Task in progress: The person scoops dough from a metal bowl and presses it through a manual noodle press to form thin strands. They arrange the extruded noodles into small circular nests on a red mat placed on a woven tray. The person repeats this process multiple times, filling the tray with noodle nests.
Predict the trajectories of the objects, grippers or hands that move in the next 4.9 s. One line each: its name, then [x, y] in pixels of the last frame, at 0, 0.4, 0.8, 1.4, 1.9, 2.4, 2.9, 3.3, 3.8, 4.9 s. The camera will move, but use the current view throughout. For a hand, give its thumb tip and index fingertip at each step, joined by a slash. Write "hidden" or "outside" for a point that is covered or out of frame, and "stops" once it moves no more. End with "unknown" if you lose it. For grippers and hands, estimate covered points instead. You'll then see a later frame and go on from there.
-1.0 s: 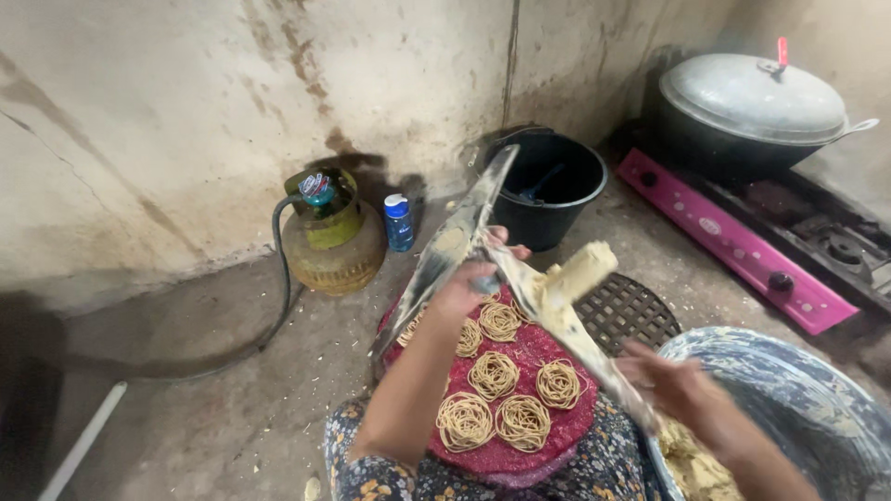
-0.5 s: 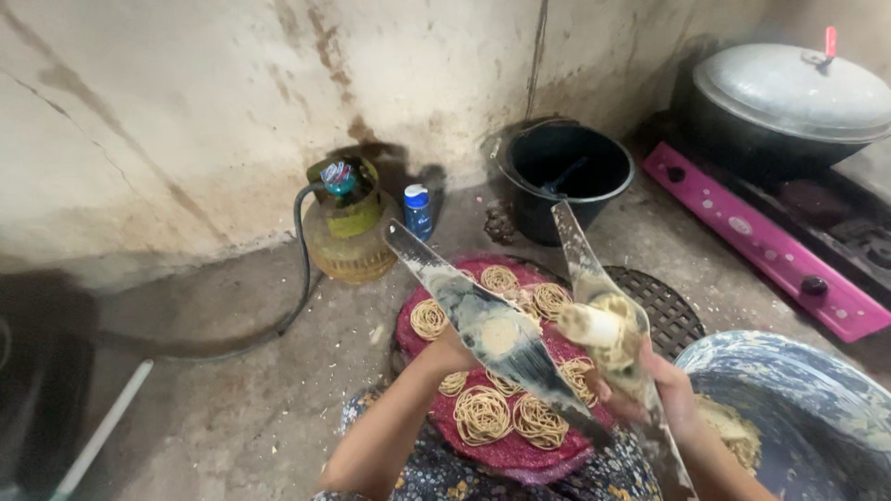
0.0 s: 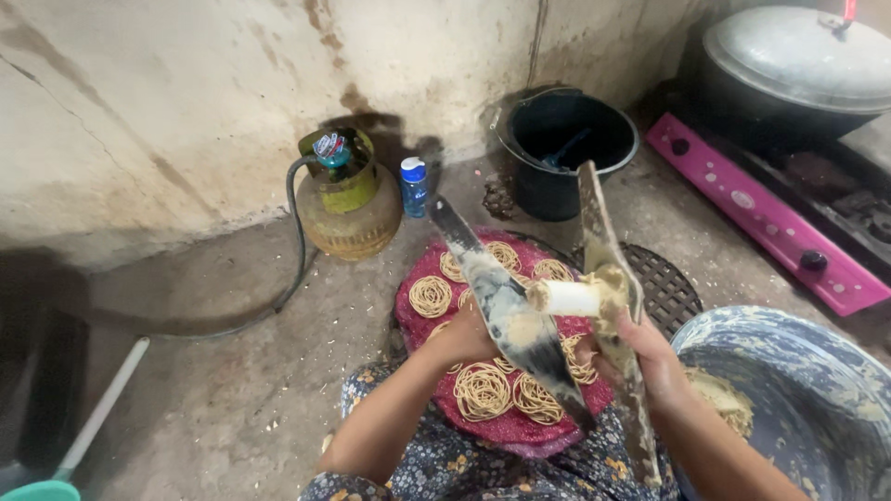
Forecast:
noodle press half with metal barrel: [512, 321] [515, 289] [537, 250] [595, 294] [573, 255] [585, 272] [580, 265] [588, 286] [612, 258] [626, 324]
wooden noodle press plunger: [607, 299] [600, 288] [596, 251] [686, 253] [634, 279] [654, 305] [650, 316] [660, 331] [669, 302] hidden
left hand: [528, 334]/[531, 307] [530, 320]/[534, 286] [551, 293]/[549, 246] [540, 217]/[599, 107] [510, 180]/[535, 190] [502, 176]/[525, 195] [496, 180]/[520, 204] [598, 249]/[621, 252] [583, 289]/[584, 314] [312, 360]/[317, 358]
right hand: [618, 309]/[588, 298] [593, 351]/[629, 259] [631, 328]/[638, 225] [774, 329]/[647, 350] [716, 340]/[669, 335] [760, 396]/[750, 374] [737, 412]/[717, 381] [728, 398]/[698, 351] [711, 379]/[691, 343] [601, 357]/[621, 331]

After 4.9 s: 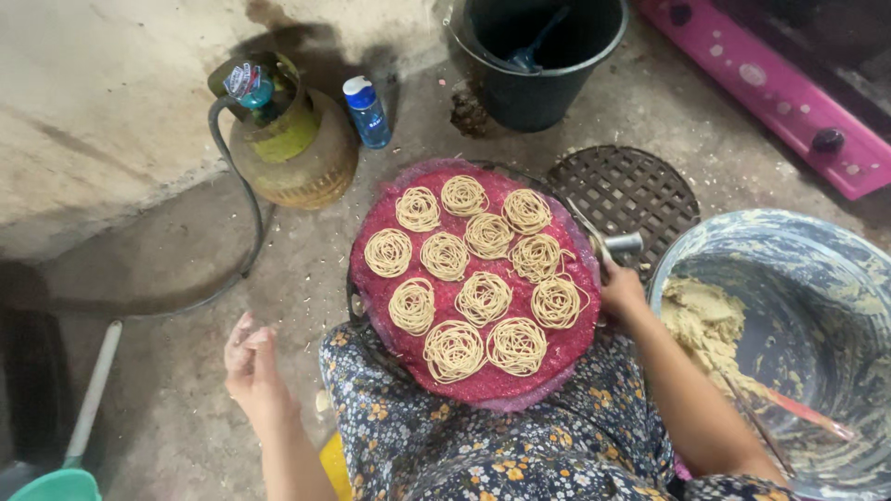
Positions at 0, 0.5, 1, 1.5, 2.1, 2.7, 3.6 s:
left hand: [262, 337]/[268, 333] [266, 328]/[270, 310] [260, 337]/[262, 319] [269, 335]/[269, 318] [271, 336]/[273, 320] [274, 336]/[277, 320] [283, 341]/[241, 328]
right hand: [585, 277]/[605, 245] [588, 262]/[577, 253] [586, 262]/[566, 247] [590, 267]/[569, 255] [595, 281]/[573, 273] [615, 302]/[591, 295] [742, 358]/[743, 325]

